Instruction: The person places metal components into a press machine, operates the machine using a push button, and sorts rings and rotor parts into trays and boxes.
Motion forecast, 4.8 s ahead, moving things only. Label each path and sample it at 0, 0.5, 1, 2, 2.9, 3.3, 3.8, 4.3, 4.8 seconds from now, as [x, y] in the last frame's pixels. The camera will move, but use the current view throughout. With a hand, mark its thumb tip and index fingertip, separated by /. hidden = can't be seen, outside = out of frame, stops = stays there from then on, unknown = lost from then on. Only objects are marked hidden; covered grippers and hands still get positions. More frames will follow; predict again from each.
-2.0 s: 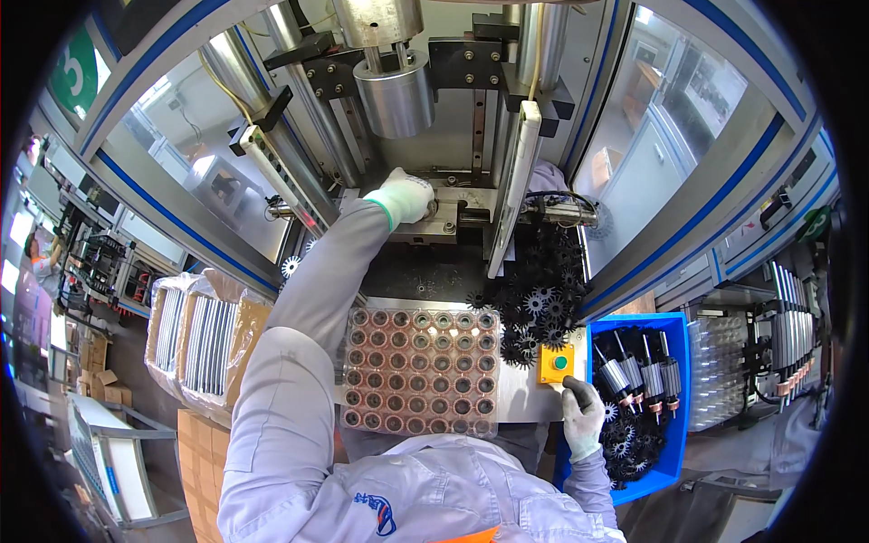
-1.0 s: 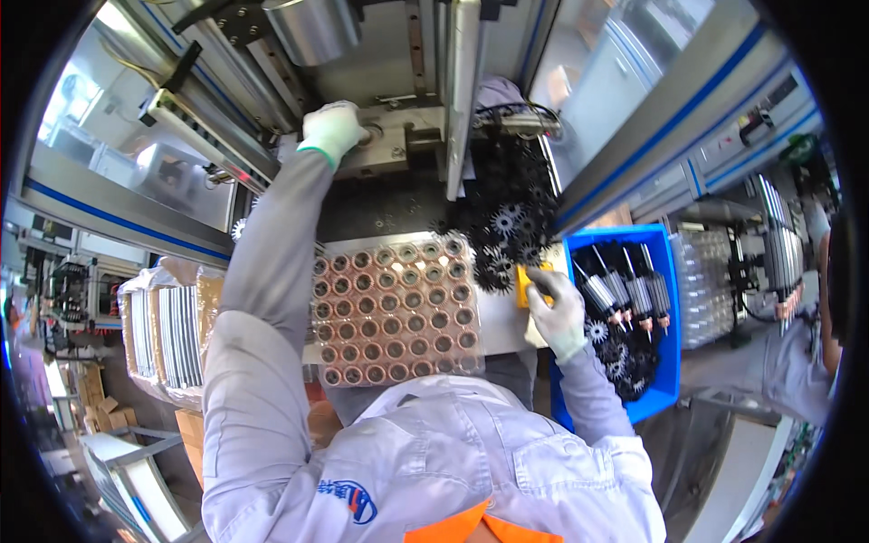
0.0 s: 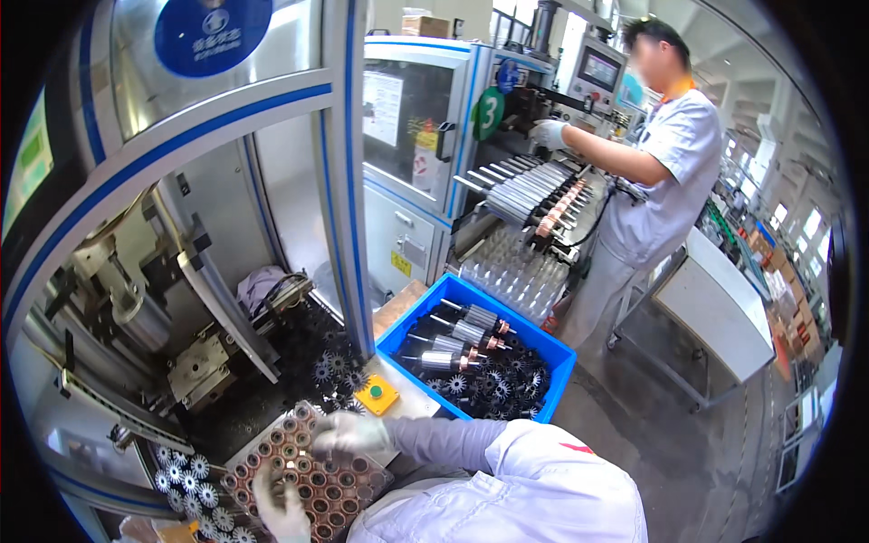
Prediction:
grey slotted rotor core: hidden hidden hidden outside [156, 431] [143, 392] [143, 395] [148, 405] [148, 397]
black star-shaped end insulator: hidden hidden hidden [177, 336] [178, 338] [176, 350] [172, 354] [174, 354] [184, 338]
left hand: [286, 485]/[263, 470] [299, 473]/[289, 467] outside outside [170, 444]/[132, 420] [143, 403]/[115, 381] [143, 404]/[114, 382] [149, 419]/[119, 395] [154, 406]/[122, 385]
right hand: [316, 444]/[315, 444] [316, 472]/[308, 461] [301, 436]/[289, 424] [169, 321]/[172, 310] [171, 328]/[176, 317] [172, 324]/[173, 315] [163, 330]/[170, 329] [164, 328]/[168, 320] [179, 329]/[183, 324]

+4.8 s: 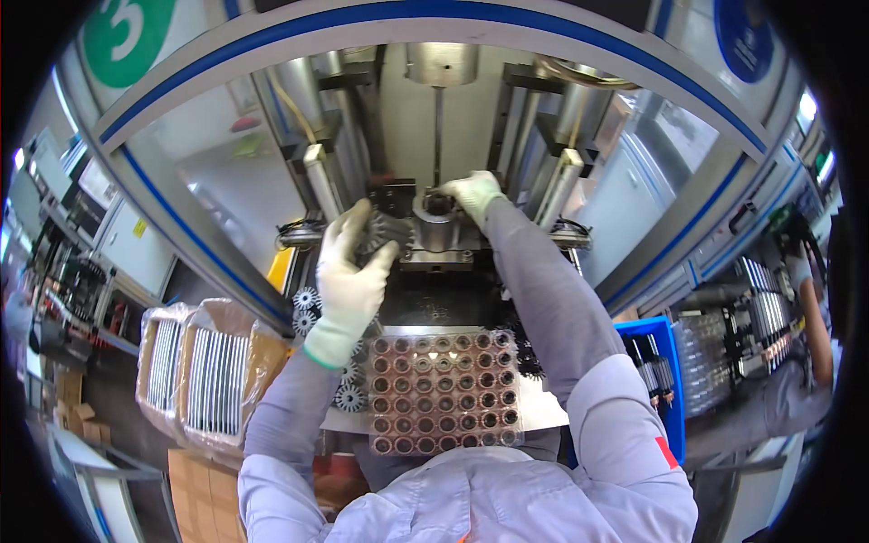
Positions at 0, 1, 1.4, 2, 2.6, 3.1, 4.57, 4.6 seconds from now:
grey slotted rotor core: [388, 235] [415, 177] [417, 176] [416, 178] [415, 178] hidden hidden hidden
left hand: [389, 246]/[364, 204] [405, 176]/[403, 143] [409, 167]/[398, 139] [404, 169]/[395, 140] [398, 170]/[393, 141] [428, 232]/[432, 209] [247, 340]/[243, 325] [242, 340]/[237, 323]
right hand: [441, 193]/[444, 191] [535, 362]/[537, 344] [520, 366]/[517, 351] [522, 362]/[521, 354] [536, 345]/[536, 344] [541, 351]/[539, 345] [443, 195]/[446, 182] [445, 188]/[447, 174]

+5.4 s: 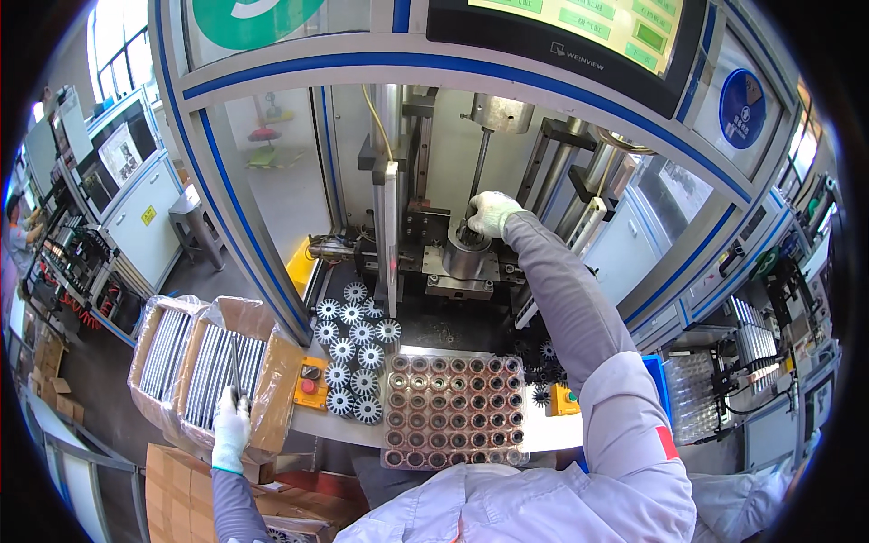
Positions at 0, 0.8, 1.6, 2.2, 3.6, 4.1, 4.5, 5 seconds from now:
black star-shaped end insulator: [470, 228] [470, 209] [478, 234] hidden hidden hidden hidden hidden
steel shaft: [235, 369] [232, 372] [302, 358] [472, 176] hidden hidden hidden hidden
left hand: [242, 399]/[240, 394] [236, 399]/[236, 390] [300, 384]/[299, 371] [482, 197]/[480, 209] [471, 129]/[465, 148] [473, 284]/[474, 267] [467, 382]/[458, 371] [469, 383]/[460, 371]
right hand: [475, 223]/[473, 214] [477, 209]/[476, 204] [501, 257]/[498, 245] [588, 436]/[581, 431] [788, 250]/[793, 231] [781, 305]/[777, 309] [781, 356]/[779, 352] [777, 357]/[771, 359]

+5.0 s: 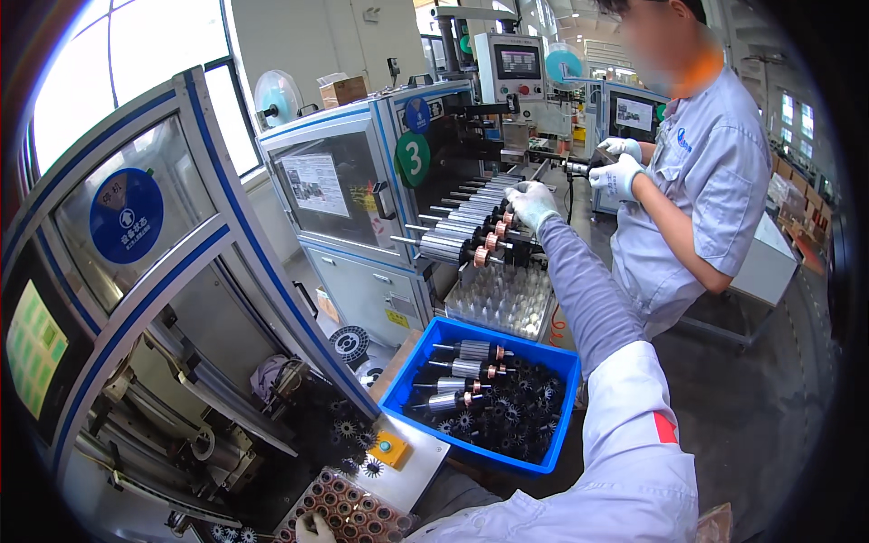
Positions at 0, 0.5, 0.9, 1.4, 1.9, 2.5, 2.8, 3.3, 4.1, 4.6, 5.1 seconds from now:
left hand: [319, 517]/[310, 514] [320, 516]/[312, 515] [327, 518]/[314, 516] [332, 517]/[318, 516] [333, 518]/[319, 516] [337, 520]/[324, 518] [331, 519]/[321, 516] [334, 520]/[322, 518] [333, 521]/[318, 518] [344, 531]/[329, 524] [351, 536]/[334, 526]
right hand: [507, 191]/[507, 198] [511, 184]/[507, 185] [517, 188]/[514, 192] [514, 184]/[509, 191] [512, 182]/[510, 189] [528, 201]/[527, 206] [549, 188]/[549, 198] [545, 222]/[530, 231] [507, 163]/[505, 149] [510, 164]/[507, 151] [526, 170]/[518, 168]

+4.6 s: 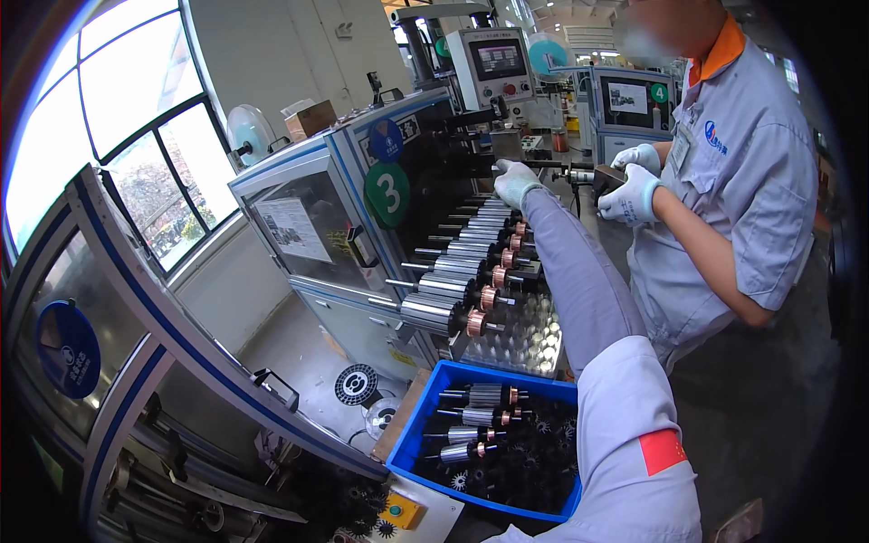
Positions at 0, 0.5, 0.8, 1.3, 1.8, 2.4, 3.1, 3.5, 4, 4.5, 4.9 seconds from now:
right hand: [501, 181]/[497, 165] [521, 190]/[510, 189] [487, 189]/[482, 190] [525, 249]/[506, 247] [489, 202]/[483, 202] [432, 523]/[425, 519] [417, 531]/[412, 529] [428, 519]/[423, 520] [431, 513]/[424, 514] [438, 508]/[431, 506] [436, 508]/[429, 506]

